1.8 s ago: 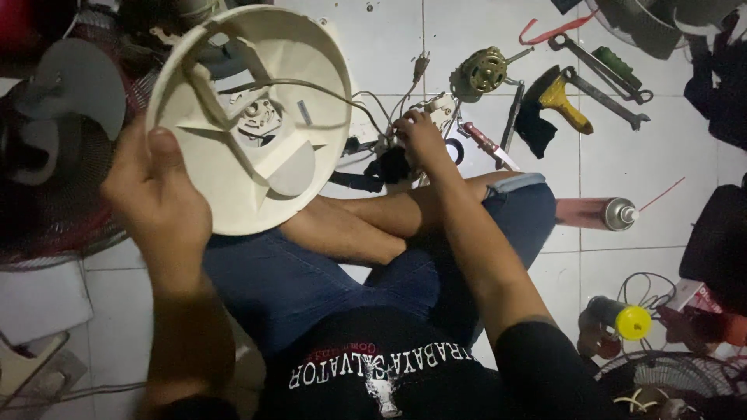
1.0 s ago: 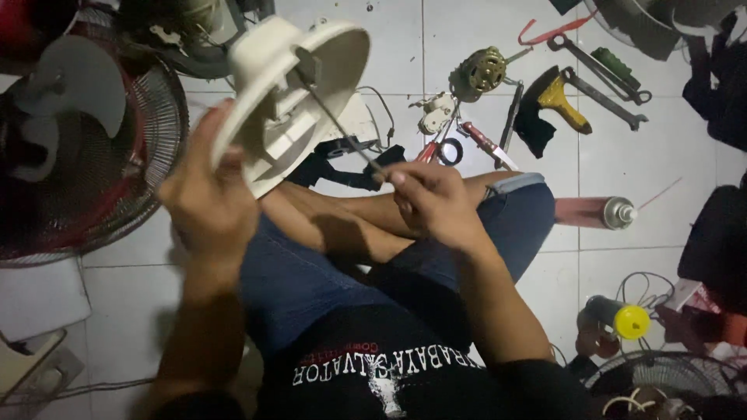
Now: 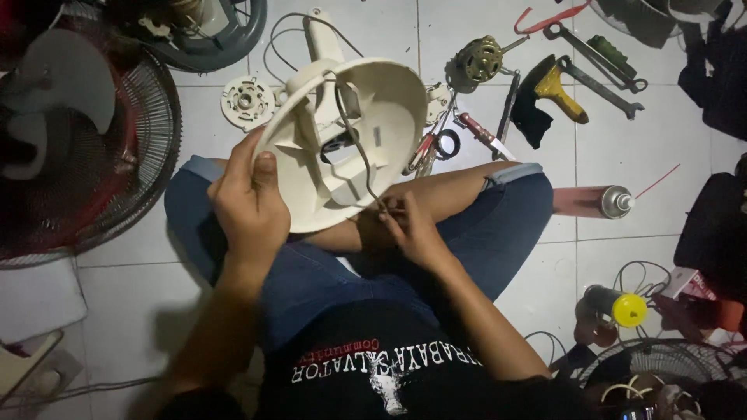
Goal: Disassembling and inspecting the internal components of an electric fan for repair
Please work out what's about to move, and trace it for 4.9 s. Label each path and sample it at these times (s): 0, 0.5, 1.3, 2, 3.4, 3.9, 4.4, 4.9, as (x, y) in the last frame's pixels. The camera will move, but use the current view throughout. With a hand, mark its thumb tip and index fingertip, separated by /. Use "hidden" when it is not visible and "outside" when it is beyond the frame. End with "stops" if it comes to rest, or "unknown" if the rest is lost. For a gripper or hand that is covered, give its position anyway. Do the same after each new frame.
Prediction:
round cream fan base: (338, 145) (351, 164) (352, 141) (401, 11) (381, 28) stops
gray power cord: (363, 157) (375, 100) (343, 82) stops
black cleaning rag: (377, 160) (377, 160) (377, 160) (377, 160) (325, 137) (348, 92) (370, 87) (363, 85)
left hand: (264, 152)/(275, 128) (311, 177)/(315, 155) (258, 83)/(281, 98) (307, 98)/(293, 101) (268, 123)/(262, 126) (279, 145)/(267, 146) (307, 180)/(300, 175) (317, 129)/(319, 133)
right hand: (376, 217)/(391, 201) (387, 147)/(373, 134) (448, 180)/(437, 158) (435, 41)/(422, 46) (359, 177)/(361, 175) (366, 117)/(363, 115) (386, 103)/(384, 102) (362, 112)/(365, 99)

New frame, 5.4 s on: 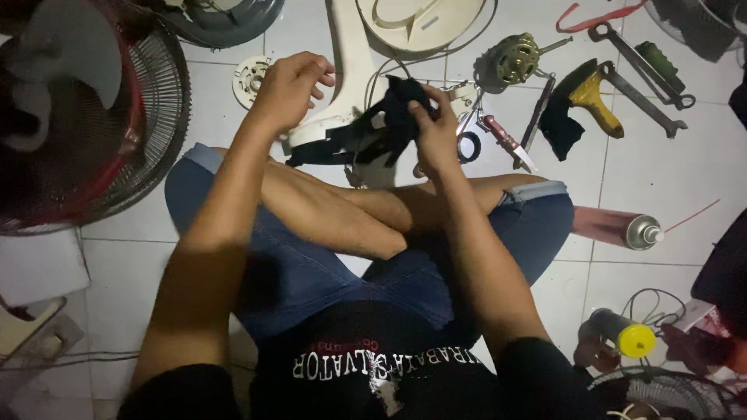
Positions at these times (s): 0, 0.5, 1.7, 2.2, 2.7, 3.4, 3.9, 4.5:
cream fan stand with blue panel: (351, 70) (350, 69) (307, 47) (313, 72) stops
black cleaning rag: (399, 114) (406, 129) (448, 115) (407, 104) (364, 82) (335, 146) (351, 85) (360, 93)
left hand: (318, 66)/(333, 74) (355, 80)/(338, 95) outside/(271, 0) (271, 26)/(269, 21) (261, 37)/(296, 29) (256, 30)/(267, 30) (268, 34)/(281, 43) (275, 39)/(285, 57)
right hand: (413, 109)/(418, 88) (428, 124)/(407, 106) (471, 102)/(464, 82) (423, 107)/(425, 81) (381, 104)/(379, 69) (360, 174)/(330, 146) (355, 117)/(357, 83) (383, 110)/(369, 86)

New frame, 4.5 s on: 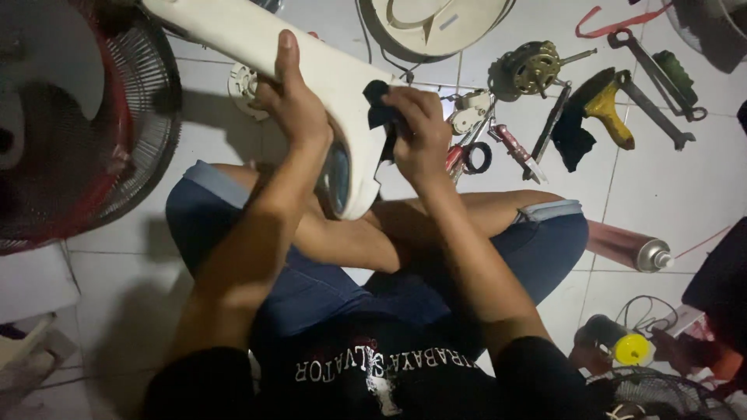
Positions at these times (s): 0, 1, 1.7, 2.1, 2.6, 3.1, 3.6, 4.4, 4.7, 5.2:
cream fan stand with blue panel: (324, 72) (318, 73) (322, 70) (328, 68) (329, 67) (348, 53) (342, 66) (323, 65) (306, 60) (328, 65)
black cleaning rag: (381, 107) (376, 115) (376, 123) (382, 119) (371, 157) (405, 125) (391, 146) (381, 161) (385, 167) (389, 145)
left hand: (285, 44)/(291, 56) (270, 36)/(278, 37) (276, 33)/(282, 40) (283, 32)/(283, 43) (278, 29)/(284, 33) (350, 60)/(325, 27) (360, 63)/(347, 32) (316, 24)/outside (287, 18)/(274, 7) (305, 29)/(310, 17)
right hand: (398, 118)/(386, 95) (388, 116)/(384, 89) (374, 120)/(375, 95) (391, 123)/(386, 103) (385, 163)/(370, 142) (408, 131)/(407, 107) (396, 153)/(386, 131) (399, 172)/(384, 152) (397, 181)/(386, 158) (403, 160)/(385, 137)

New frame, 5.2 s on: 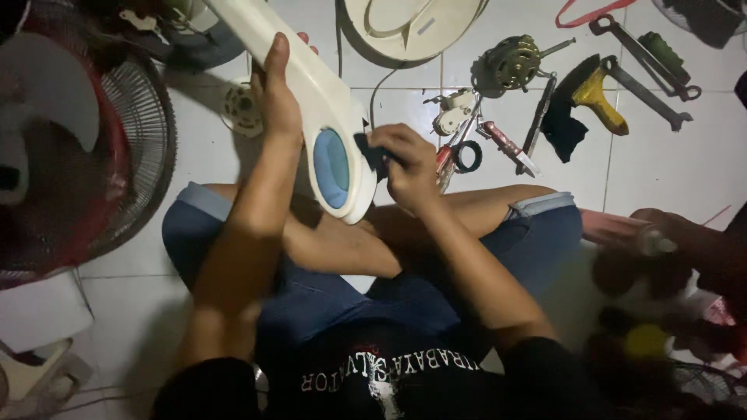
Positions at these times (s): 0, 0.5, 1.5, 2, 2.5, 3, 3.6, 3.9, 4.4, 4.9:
cream fan stand with blue panel: (308, 79) (330, 84) (331, 89) (324, 85) (329, 92) (344, 88) (334, 87) (319, 77) (342, 86) (314, 96)
black cleaning rag: (373, 152) (381, 136) (383, 144) (361, 176) (363, 169) (374, 158) (390, 153) (389, 145) (372, 164) (412, 138)
left hand: (279, 48)/(288, 34) (309, 65)/(328, 51) (311, 69)/(341, 59) (304, 72)/(342, 61) (337, 75)/(328, 45) (367, 81)/(325, 37) (355, 77)/(307, 26) (334, 70)/(304, 40) (366, 84)/(318, 35) (292, 43)/(266, 50)
right hand: (389, 165)/(368, 144) (392, 140)/(375, 115) (401, 147)/(378, 119) (382, 181)/(354, 162) (385, 176)/(360, 159) (390, 171)/(369, 142) (391, 156)/(382, 140) (392, 157)/(381, 132) (386, 173)/(364, 151) (398, 183)/(399, 123)

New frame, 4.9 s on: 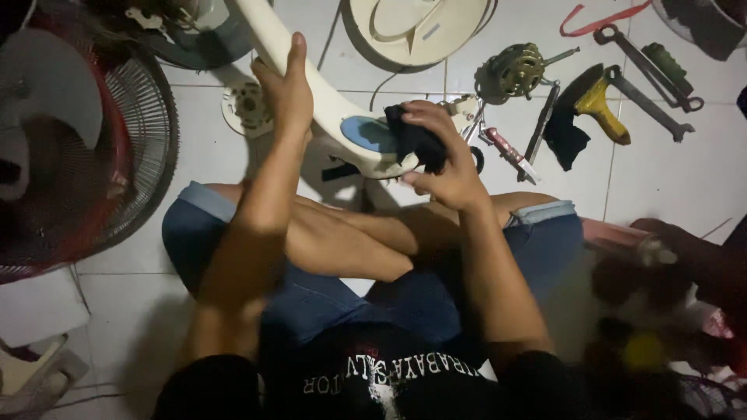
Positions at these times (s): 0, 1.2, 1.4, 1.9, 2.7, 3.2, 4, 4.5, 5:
cream fan stand with blue panel: (317, 96) (325, 98) (325, 96) (326, 93) (323, 100) (321, 95) (248, 73) (236, 98) (307, 102)
black cleaning rag: (413, 138) (429, 128) (431, 129) (430, 128) (436, 130) (465, 92) (501, 81) (471, 95) (437, 97)
left hand: (296, 43)/(271, 50) (294, 54)/(302, 72) (293, 57)/(304, 75) (295, 58)/(316, 77) (290, 56)/(292, 73) (295, 54)/(296, 63) (180, 32)/(193, 9) (188, 46)/(184, 34) (273, 54)/(263, 44)
right hand: (399, 183)/(401, 123) (448, 117)/(438, 105) (447, 116)/(441, 113) (444, 127)/(448, 79) (458, 106)/(445, 113) (467, 92)/(482, 72) (532, 88)/(533, 73) (491, 90)/(496, 68) (449, 97)/(453, 79)

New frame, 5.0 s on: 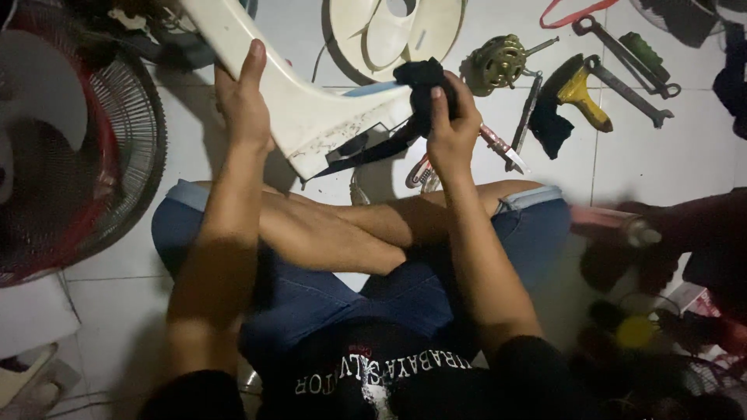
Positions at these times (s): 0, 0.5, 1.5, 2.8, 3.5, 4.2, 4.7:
black cleaning rag: (423, 93) (399, 86) (416, 82) (357, 108) (367, 124) (343, 153) (393, 110)
left hand: (254, 55)/(245, 45) (265, 58)/(239, 38) (257, 66)/(270, 53) (265, 72)/(271, 65) (275, 72)/(281, 70) (283, 73)/(286, 75) (276, 74)/(281, 78)
right hand: (435, 93)/(438, 75) (407, 99)/(412, 77) (428, 89)/(426, 62) (371, 137)/(362, 103) (402, 155)/(378, 106) (350, 181)/(335, 144) (392, 116)/(405, 84)

